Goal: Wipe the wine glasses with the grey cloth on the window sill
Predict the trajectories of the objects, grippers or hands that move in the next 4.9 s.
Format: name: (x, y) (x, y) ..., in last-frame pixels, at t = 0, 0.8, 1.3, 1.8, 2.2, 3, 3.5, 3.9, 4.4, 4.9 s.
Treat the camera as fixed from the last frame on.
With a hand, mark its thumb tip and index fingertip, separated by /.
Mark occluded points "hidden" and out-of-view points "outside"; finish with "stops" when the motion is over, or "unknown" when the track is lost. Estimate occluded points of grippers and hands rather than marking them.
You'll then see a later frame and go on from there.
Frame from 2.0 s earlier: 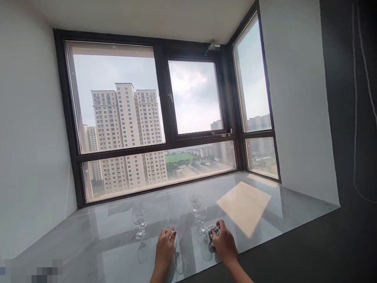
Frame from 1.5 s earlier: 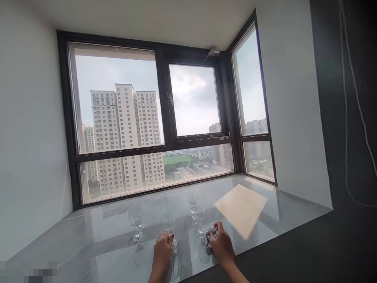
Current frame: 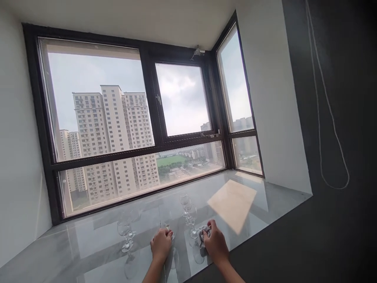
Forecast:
grey cloth: (205, 234) (206, 235) (205, 235) (205, 231) (206, 231) (206, 231) (214, 233) stops
clear wine glass: (166, 223) (172, 211) stops
clear wine glass: (125, 235) (125, 235) (127, 233) (160, 231) (179, 236) (174, 236) (172, 235) (169, 231) stops
left hand: (170, 232)/(171, 235) (141, 231)/(137, 225) (130, 232)/(124, 235) (162, 238)/(160, 231) (177, 252)/(175, 242) (172, 247)/(171, 242) (167, 245)/(168, 241) (165, 240)/(166, 239) (164, 241)/(166, 241) (168, 239)/(169, 241)
right hand: (208, 230)/(207, 227) (208, 229)/(208, 227) (208, 229)/(208, 227) (208, 228)/(208, 226) (208, 229)/(208, 226) (204, 225)/(209, 222) (215, 225)/(216, 223) (216, 226)/(218, 220) stops

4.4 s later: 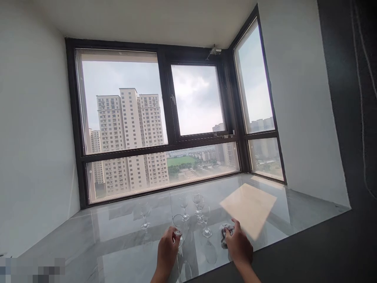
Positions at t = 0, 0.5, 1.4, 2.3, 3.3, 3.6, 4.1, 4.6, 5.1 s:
grey cloth: (227, 233) (227, 234) (229, 235) (229, 233) (199, 249) (216, 234) (229, 237) (227, 235) (225, 237)
clear wine glass: (178, 226) (179, 227) (186, 218) stops
clear wine glass: (145, 216) (145, 216) (145, 216) (170, 227) (191, 241) (190, 242) (186, 241) (179, 235) (181, 236)
left hand: (177, 234)/(178, 235) (180, 234)/(181, 236) (165, 222)/(165, 220) (173, 233)/(172, 232) (184, 244)/(186, 240) (183, 245)/(185, 243) (184, 246)/(185, 242) (180, 237)/(181, 238) (184, 233)/(183, 240)
right hand: (230, 227)/(232, 221) (230, 227)/(232, 219) (232, 226)/(236, 219) (232, 226)/(235, 221) (199, 239)/(204, 234) (215, 228)/(221, 226) (230, 230)/(230, 227) (229, 230)/(229, 226) (228, 230)/(226, 224)

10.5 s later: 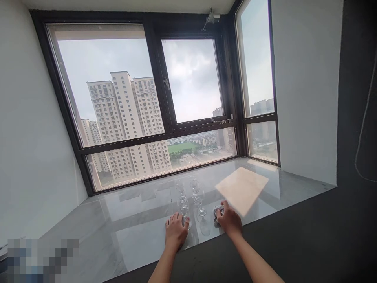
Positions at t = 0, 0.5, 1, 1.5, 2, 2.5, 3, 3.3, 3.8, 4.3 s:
clear wine glass: (186, 213) (185, 214) (185, 214) (185, 214) (185, 214) (183, 213) (155, 205) (142, 202) stops
left hand: (187, 218)/(183, 216) (189, 221)/(183, 216) (189, 222)/(183, 217) (188, 221)/(183, 217) (186, 221)/(183, 216) (183, 221)/(185, 220) (156, 217)/(157, 212) (146, 211)/(144, 212) (142, 214)/(141, 215) (181, 206)/(178, 202)

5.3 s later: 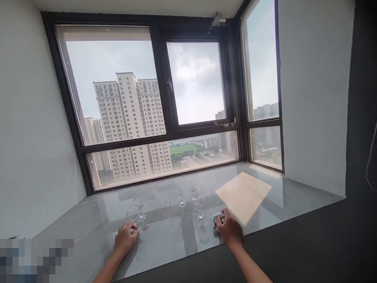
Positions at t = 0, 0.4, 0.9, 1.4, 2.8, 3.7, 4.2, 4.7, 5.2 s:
clear wine glass: (181, 195) (181, 195) (181, 195) (181, 195) (181, 195) (181, 195) (181, 196) (158, 202) (156, 202)
clear wine glass: (133, 219) (138, 211) stops
clear wine glass: (200, 209) (200, 209) (200, 209) (198, 209) (138, 218) (136, 221) stops
left hand: (136, 230)/(136, 231) (140, 220)/(141, 221) (138, 223)/(137, 220) (201, 221)/(200, 214) (140, 226)/(141, 229) (175, 234)/(176, 233) (183, 203)/(182, 205) (162, 209)/(162, 211) (158, 206)/(155, 205)

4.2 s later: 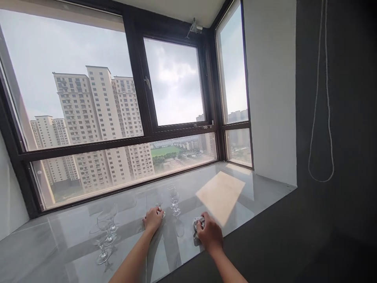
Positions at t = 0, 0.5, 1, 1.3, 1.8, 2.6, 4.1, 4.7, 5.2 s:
clear wine glass: (159, 204) (131, 215) (128, 216) stops
clear wine glass: (175, 204) (175, 204) (175, 204) (175, 204) (176, 206) (128, 227) stops
clear wine glass: (173, 198) (173, 198) (173, 198) (173, 198) (173, 198) (173, 198) (168, 210) (127, 241) (172, 221)
left hand: (162, 212)/(161, 214) (137, 223)/(137, 225) (132, 220)/(128, 219) (152, 228)/(153, 222) (181, 220)/(180, 211) (140, 239)/(134, 230) (175, 226)/(173, 216) (136, 263)/(139, 248) (159, 239)/(167, 231)

